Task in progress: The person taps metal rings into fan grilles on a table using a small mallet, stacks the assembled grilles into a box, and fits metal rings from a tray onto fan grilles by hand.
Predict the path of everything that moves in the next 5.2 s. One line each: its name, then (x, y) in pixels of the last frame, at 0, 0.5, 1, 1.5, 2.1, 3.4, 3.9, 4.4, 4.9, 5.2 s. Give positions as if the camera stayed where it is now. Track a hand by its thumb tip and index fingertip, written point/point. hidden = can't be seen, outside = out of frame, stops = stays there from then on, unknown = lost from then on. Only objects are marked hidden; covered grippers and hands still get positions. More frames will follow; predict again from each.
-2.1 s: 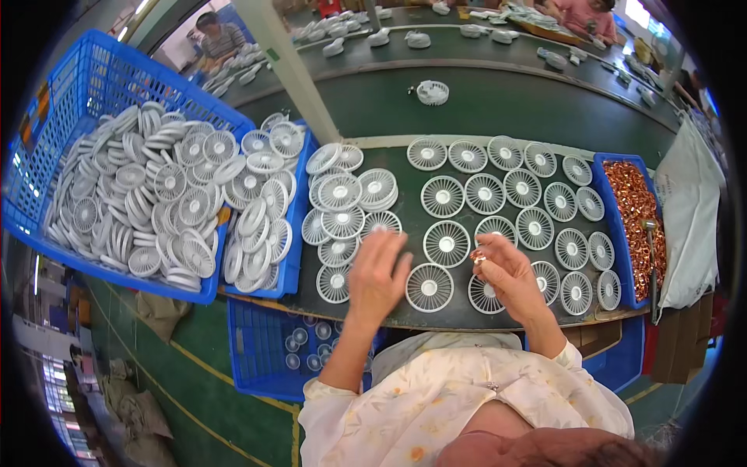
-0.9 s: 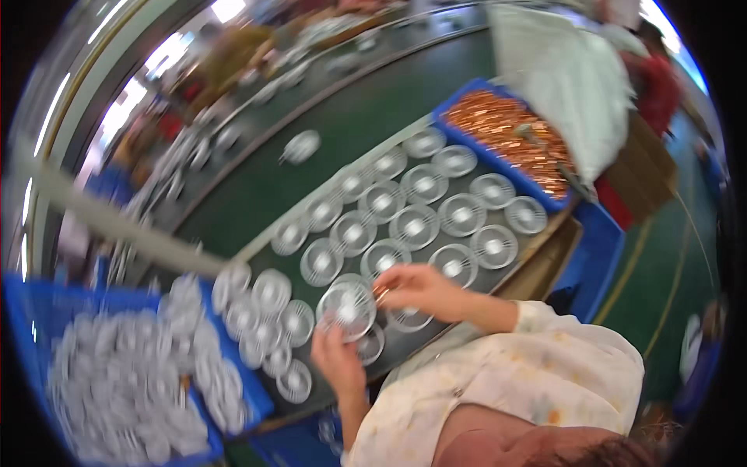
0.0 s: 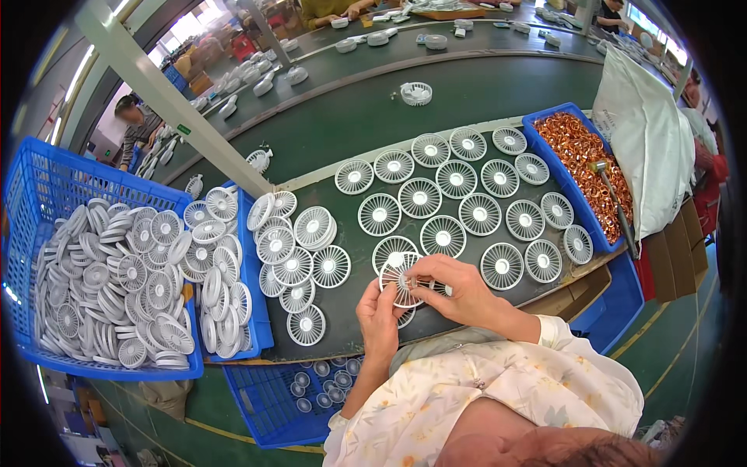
small yellow-headed mallet: (615, 204) (615, 204) (615, 204) (617, 203) (620, 191) (594, 276) (603, 311) (566, 288) (606, 305) (589, 292)
copper ring: (404, 280) (416, 277) (428, 274) (438, 272) (476, 257) (486, 272) (497, 273) (484, 270) hidden hidden
white fan grille: (403, 280) (415, 290) (436, 296) (448, 271) (489, 252) (502, 267) (511, 268) (499, 265) (549, 265) (557, 257)
white fan grille: (578, 244) (578, 244) (578, 244) (578, 244) (578, 244) (578, 244) (587, 280) (571, 295) hidden hidden
white fan grille: (543, 260) (543, 260) (543, 260) (543, 260) (543, 260) (543, 260) (543, 260) (543, 260) (578, 276) (580, 292)
left hand: (389, 284)/(397, 274) (392, 282)/(398, 279) (421, 285)/(424, 276) (440, 273)/(436, 265) (478, 257)/(471, 248) (489, 273)/(484, 259) (497, 276)/(493, 262) (485, 273)/(478, 259) (526, 277)/(542, 265) (536, 290)/(548, 269)
right hand: (417, 292)/(411, 276) (411, 300)/(411, 292) (435, 309)/(438, 295) (619, 234)/(627, 223) (624, 235)/(632, 217) (592, 301)/(593, 302) (599, 334)/(600, 338) (567, 318)/(569, 313) (601, 329)/(604, 330) (586, 323)/(586, 312)

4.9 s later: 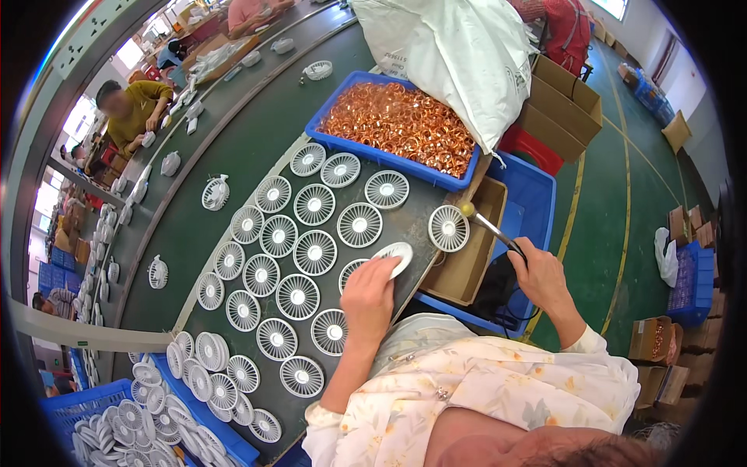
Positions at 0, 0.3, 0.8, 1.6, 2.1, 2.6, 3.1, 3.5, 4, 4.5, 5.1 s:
small yellow-headed mallet: (497, 232) (466, 239) (439, 247) (417, 194) (382, 225) (417, 223) (461, 205) (476, 202) (431, 201) (367, 183) (335, 150)
white fan grille: (392, 260) (403, 241) (397, 246) (397, 246) (397, 246) (397, 246) hidden hidden hidden hidden hidden
white fan grille: (448, 229) (458, 244) hidden hidden hidden hidden hidden hidden hidden hidden hidden
white fan grille: (386, 189) (386, 189) (386, 189) (386, 189) (386, 189) (386, 189) (386, 189) (451, 224) hidden hidden hidden
white fan grille: (360, 225) (360, 225) (360, 225) (360, 225) (360, 225) (375, 221) hidden hidden hidden hidden hidden
left hand: (390, 276)/(394, 258) (414, 274)/(409, 250) (363, 305)/(358, 292) (330, 326)/(326, 316) (328, 326)/(325, 318) (328, 327)/(325, 318) (427, 269)/(413, 231) (458, 275)/(453, 240) (437, 282)/(441, 260) (329, 329)/(327, 321) (318, 330)/(317, 322)
right hand: (509, 255)/(515, 252) (484, 267)/(479, 254) (460, 274)/(458, 264) (437, 217)/(443, 214) (414, 241)/(419, 235) (445, 240)/(453, 237) (481, 228)/(488, 225) (490, 229)/(492, 227) (451, 231)/(445, 223) (388, 195)/(392, 193) (363, 173)/(362, 163)

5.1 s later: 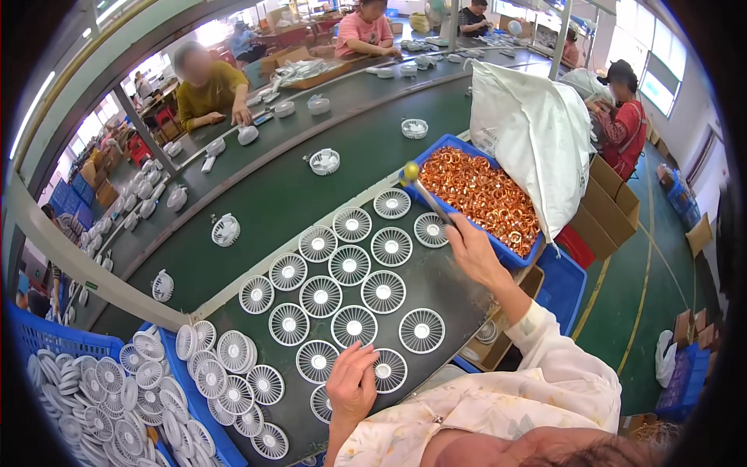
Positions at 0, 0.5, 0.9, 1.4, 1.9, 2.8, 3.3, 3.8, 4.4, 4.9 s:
small yellow-headed mallet: (434, 203) (416, 212) (379, 225) (372, 216) (415, 230) (347, 235) (328, 226) (380, 265) (405, 274) (417, 295)
left hand: (368, 362)/(373, 354) (357, 361)/(361, 354) (358, 363)/(363, 356) (355, 367)/(360, 361) (356, 372)/(360, 365) (403, 385)/(371, 343) (395, 391)/(366, 350) (404, 396)/(382, 353) (405, 395)/(383, 353) (405, 385)/(376, 349)
right hand: (449, 231)/(448, 222) (424, 221)/(427, 221) (397, 233)/(399, 231) (389, 230)/(394, 229) (432, 256)/(435, 253) (368, 245)/(372, 245) (354, 244)/(358, 244) (400, 273)/(403, 271) (429, 293)/(431, 290) (442, 305)/(444, 301)

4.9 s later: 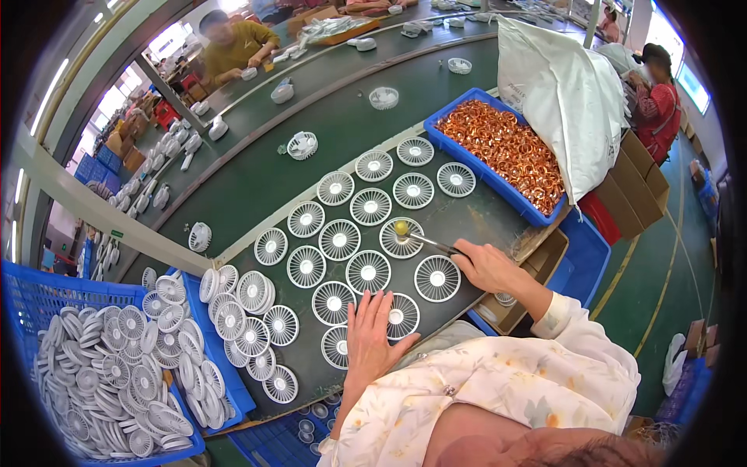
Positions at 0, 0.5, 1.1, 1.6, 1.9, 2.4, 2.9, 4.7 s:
small yellow-headed mallet: (434, 243) (473, 292) (498, 267) (464, 299) (454, 282) (403, 278) (377, 235) (283, 236)
white fan grille: (437, 278) (437, 278) (494, 232) stops
white fan grille: (397, 316) (397, 316) (426, 295) stops
left hand: (415, 335)/(389, 295) (417, 329)/(390, 292) (441, 311)/(413, 265) (443, 310)/(403, 262) (423, 310)/(380, 273) (384, 329)/(349, 304) (373, 340)/(330, 317) (374, 344)/(337, 321)
right hand: (459, 255)/(461, 252) (493, 307)/(494, 302) (516, 295)/(515, 288) (486, 315)/(482, 308) (472, 300)/(471, 294) (429, 291)/(432, 285) (403, 257)/(407, 252) (308, 245)/(317, 240)

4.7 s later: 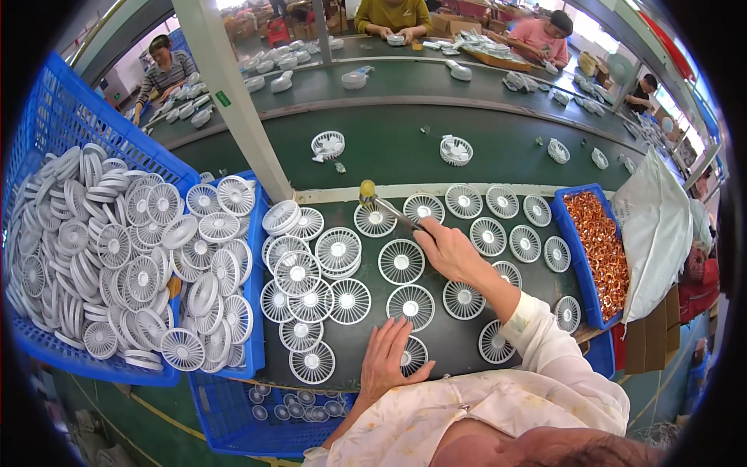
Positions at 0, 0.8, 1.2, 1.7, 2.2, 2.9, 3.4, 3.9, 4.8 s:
small yellow-headed mallet: (399, 215) (430, 271) (444, 317) (447, 341) (442, 359) (618, 285) (618, 293) stops
shallow cardboard box: (567, 366) (567, 366) (567, 366) (567, 366) (567, 366) (567, 366) (567, 366) (567, 366) (548, 367)
white fan grille: (567, 314) (567, 314) (567, 314) (567, 314) (567, 314) (567, 314) (567, 314) (589, 348) hidden
white fan grille: (497, 342) (497, 342) (497, 342) (497, 342) (497, 342) (497, 342) (497, 342) (535, 377) hidden
white fan grille: (407, 356) (407, 356) (407, 356) (405, 357) (408, 354) (428, 319) (455, 319) (520, 336) hidden
white fan grille: (411, 308) (411, 308) (411, 308) (411, 308) (411, 308) (411, 308) (432, 303) (503, 318) hidden
white fan grille: (463, 298) (463, 298) (463, 298) (463, 298) (463, 298) (463, 298) (463, 298) (531, 347) hidden
white fan grille: (505, 278) (505, 278) (505, 278) (505, 278) (505, 278) (505, 278) (509, 282) (550, 361) hidden
white fan grille: (557, 253) (557, 253) (557, 253) (557, 253) (557, 253) (557, 253) (551, 255) (573, 312) (580, 327)
white fan grille: (525, 243) (525, 243) (525, 243) (525, 243) (525, 243) (525, 243) (519, 246) (554, 323) hidden
left hand: (429, 362)/(410, 325) (426, 359)/(408, 324) (422, 354)/(401, 321) (418, 367)/(388, 329) (419, 363)/(389, 325) (429, 335)/(410, 291) (464, 357)/(454, 295) (512, 368)/(526, 322) (543, 371)/(563, 345)
right hand: (420, 237)/(426, 237) (448, 289)/(452, 284) (465, 334)/(472, 327) (468, 359)/(471, 350) (462, 372)/(467, 362) (611, 295)/(622, 289) (497, 278)/(511, 252) (542, 352)/(552, 345) (485, 389)/(486, 378)

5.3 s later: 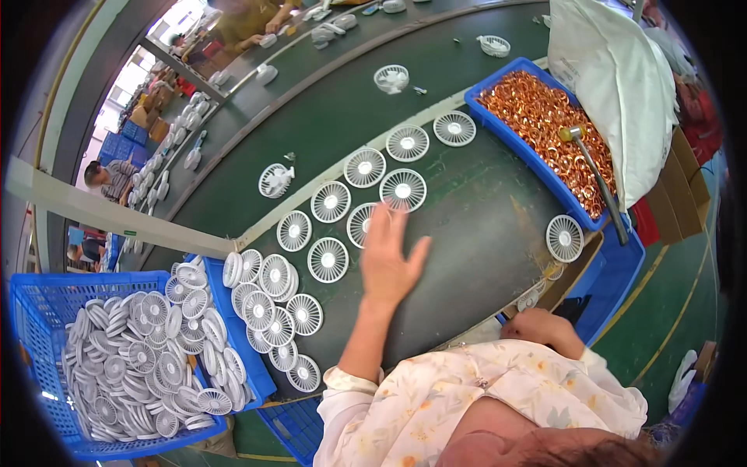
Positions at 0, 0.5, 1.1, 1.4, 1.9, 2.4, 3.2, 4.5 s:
shallow cardboard box: (560, 280) (588, 269) (588, 269) (588, 269) (588, 269) (565, 283) (578, 281) (559, 291)
white fan grille: (403, 190) (401, 195) (503, 306) hidden hidden hidden hidden hidden
white fan grille: (366, 225) (368, 230) (461, 294) (527, 299) hidden hidden hidden hidden
white fan grille: (328, 259) (320, 270) (404, 293) (476, 281) hidden hidden hidden hidden
white fan grille: (294, 230) (298, 231) (433, 244) (520, 248) hidden hidden hidden hidden
white fan grille: (330, 201) (331, 204) (482, 247) (557, 261) hidden hidden hidden hidden
white fan grille: (364, 167) (364, 167) (364, 167) (364, 167) (364, 167) (364, 167) (569, 277) hidden
white fan grille: (407, 142) (403, 145) (525, 259) hidden hidden hidden hidden hidden
white fan grille: (454, 128) (452, 131) (582, 272) hidden hidden hidden hidden hidden
left hand: (426, 244)/(403, 209) (373, 232)/(335, 206) (474, 294)/(472, 265) (536, 303)/(547, 280) (561, 274)/(575, 261) (443, 206)/(433, 177) (551, 306)/(575, 284) (454, 285)/(455, 268)
right hand: (504, 337)/(504, 333) (383, 190)/(381, 157) (497, 291)/(505, 278) (552, 282)/(566, 270) (565, 286)/(579, 279) (557, 315)/(558, 314) (571, 291)/(569, 288) (519, 109)/(530, 99)

